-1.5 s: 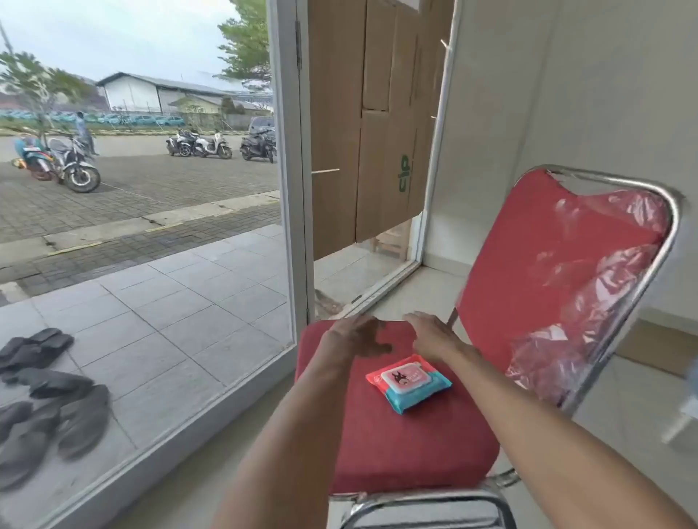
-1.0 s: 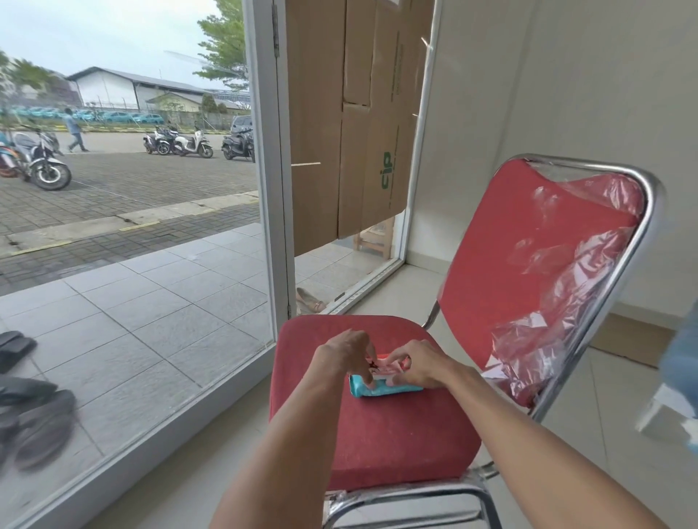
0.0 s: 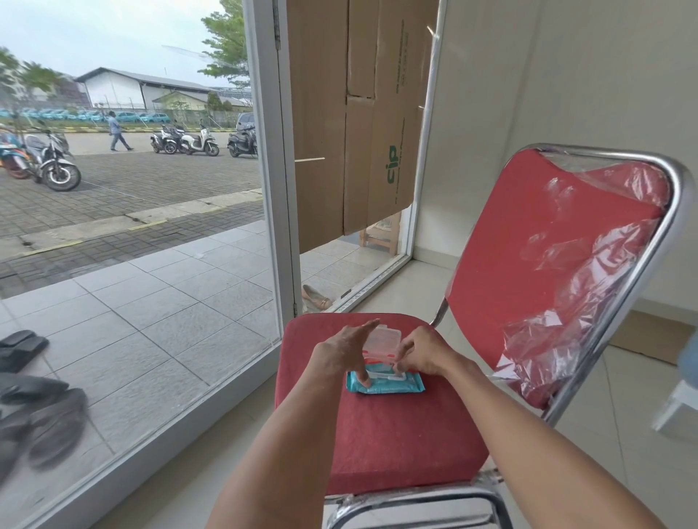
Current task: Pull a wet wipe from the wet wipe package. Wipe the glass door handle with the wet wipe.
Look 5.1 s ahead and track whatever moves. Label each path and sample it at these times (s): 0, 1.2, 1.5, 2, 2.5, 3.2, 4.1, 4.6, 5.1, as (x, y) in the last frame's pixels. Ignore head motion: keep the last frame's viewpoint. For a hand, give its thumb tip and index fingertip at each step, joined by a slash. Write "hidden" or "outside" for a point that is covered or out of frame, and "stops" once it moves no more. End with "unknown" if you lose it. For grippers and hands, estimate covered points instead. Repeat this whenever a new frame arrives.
white wet wipe: hidden (419, 306) (393, 329) (383, 348) (382, 305) outside hidden hidden hidden
left hand: (363, 389)/(375, 319) (366, 385)/(374, 342) (365, 382)/(370, 357) (366, 383)/(367, 364) (367, 328)/(370, 293) outside unknown
right hand: (397, 375)/(397, 367) (432, 309)/(428, 310) (412, 328)/(407, 330) (397, 343)/(392, 348) (397, 297)/(395, 302) outside unknown

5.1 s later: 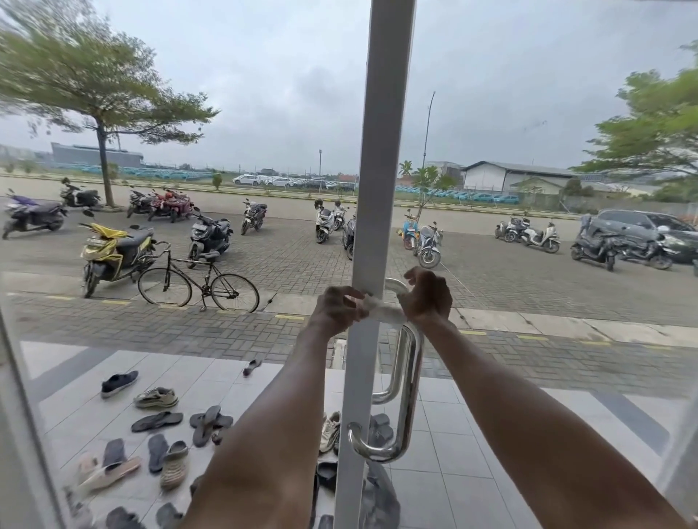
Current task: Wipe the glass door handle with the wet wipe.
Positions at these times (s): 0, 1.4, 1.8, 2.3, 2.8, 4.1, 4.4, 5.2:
white wet wipe: (384, 311) (368, 297) (369, 296) (375, 307) (392, 316) (416, 332) (419, 344) (415, 331)
left hand: (365, 318)/(363, 303) (341, 293)/(357, 285) (348, 292)/(357, 284) (353, 295)/(361, 293) (366, 298)/(375, 303) (364, 315)/(374, 308) stops
right hand: (402, 294)/(406, 279) (382, 312)/(373, 305) (379, 311)/(374, 308) (380, 323)/(376, 307) (399, 333)/(399, 311) (407, 343)/(418, 330) (414, 340)/(414, 349) (411, 327)/(413, 335)

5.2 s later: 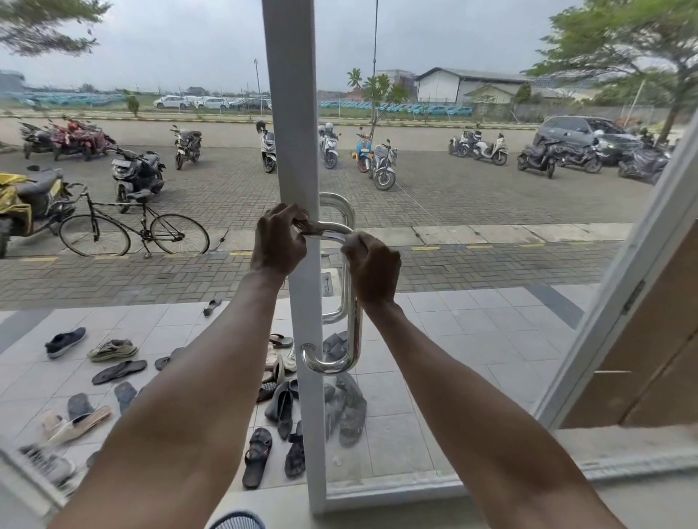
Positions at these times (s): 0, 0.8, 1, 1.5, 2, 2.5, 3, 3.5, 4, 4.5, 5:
white wet wipe: (352, 244) (357, 265) (356, 279) (355, 292) (354, 304) (354, 309) (353, 290) (353, 350) (351, 353) (345, 347) (350, 359)
left hand: (295, 236)/(303, 224) (301, 241)/(305, 223) (301, 241)/(304, 221) (302, 243)/(301, 220) (306, 310)/(305, 267) (314, 332)/(313, 296) (304, 342)/(302, 309) (307, 353)/(307, 324) (309, 358)/(310, 344) (338, 367)/(344, 356) (353, 362)/(349, 353)
right hand: (348, 241)/(351, 249) (354, 260)/(353, 272) (352, 276)/(352, 283) (350, 287)/(351, 295) (349, 299)/(350, 306) (346, 304)/(351, 307) (344, 284)/(356, 281) (348, 348)/(350, 352) (343, 349)/(349, 353) (348, 337)/(354, 340) (353, 338)/(349, 355)

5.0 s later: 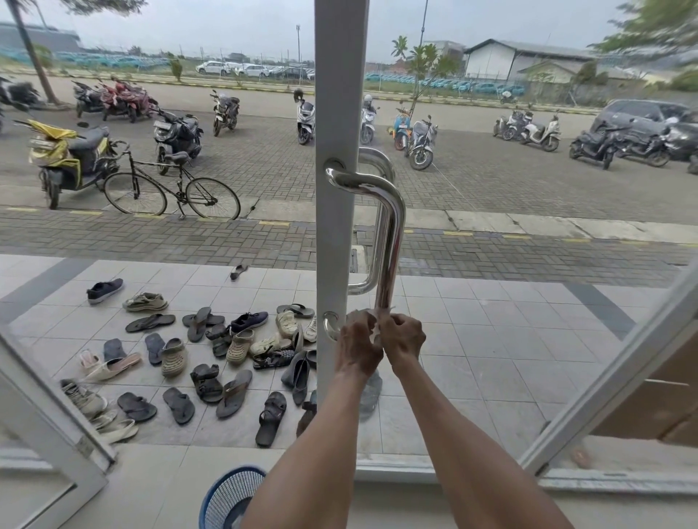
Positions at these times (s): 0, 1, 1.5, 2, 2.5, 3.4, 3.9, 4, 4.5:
white wet wipe: (376, 330) (358, 333) (350, 335) (331, 327) (333, 333) (336, 346) (369, 350) (359, 353) (349, 351)
left hand: (380, 334)/(376, 324) (385, 304)/(385, 300) (369, 367)/(369, 325) (354, 372)/(353, 323) (349, 365)/(339, 315) (343, 343)/(342, 335) (335, 320)/(374, 328) (321, 319)/(355, 321) (328, 314)/(353, 318)
right hand: (382, 309)/(376, 326) (392, 288)/(387, 285) (398, 289)/(389, 286) (398, 287)/(388, 287) (395, 279)/(388, 285) (396, 278)/(387, 287) (389, 285)/(385, 284) (383, 284)/(386, 284) (383, 283)/(385, 281)

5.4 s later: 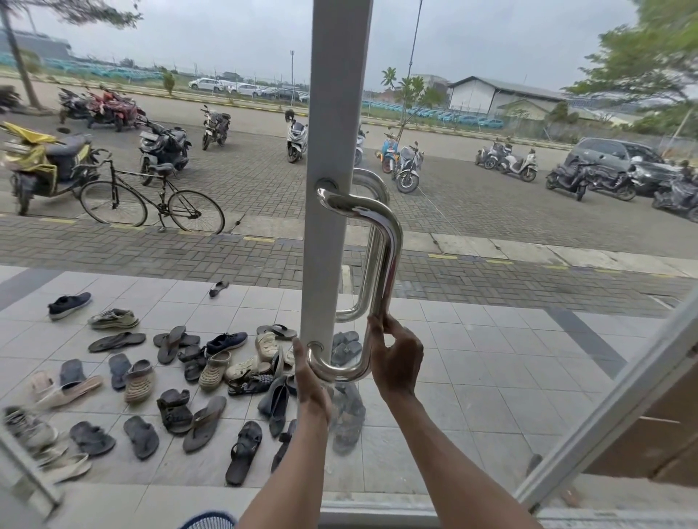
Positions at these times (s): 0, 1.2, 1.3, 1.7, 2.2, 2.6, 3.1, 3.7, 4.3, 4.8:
white wet wipe: hidden (347, 370) (344, 374) (331, 390) (363, 376) hidden hidden hidden hidden hidden
left hand: (299, 338)/(319, 339) (332, 410)/(332, 355) (327, 395)/(313, 342) (335, 396)/(335, 371) (371, 378)/(375, 360) (350, 399)/(328, 372) (329, 395)/(339, 355) (334, 402)/(336, 367) (345, 374)/(318, 349) (330, 382)/(333, 367)

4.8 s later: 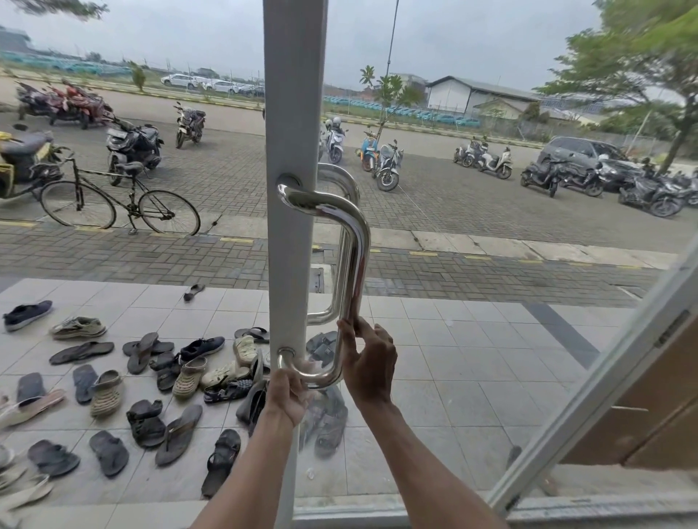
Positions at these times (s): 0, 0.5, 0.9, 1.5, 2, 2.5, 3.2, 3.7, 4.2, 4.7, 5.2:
white wet wipe: hidden (317, 400) (314, 397) (290, 396) (310, 386) hidden hidden hidden hidden hidden hidden
left hand: (301, 391)/(304, 374) (314, 405)/(322, 380) (294, 357)/(333, 368) (281, 347)/(321, 395) (285, 379)/(292, 377) (263, 380)/(284, 355) (268, 381)/(294, 356) (271, 380)/(291, 364) (277, 385)/(296, 371) (275, 381)/(296, 366) (283, 355)/(288, 307)
right hand: (346, 321)/(347, 315) (344, 321)/(346, 318) (338, 368)/(337, 364) (297, 407)/(294, 402) (327, 405)/(321, 392) (298, 393)/(300, 354) (333, 393)/(330, 348) (339, 400)/(317, 360) (342, 397)/(322, 351) (370, 293)/(340, 250) (356, 329)/(329, 287)

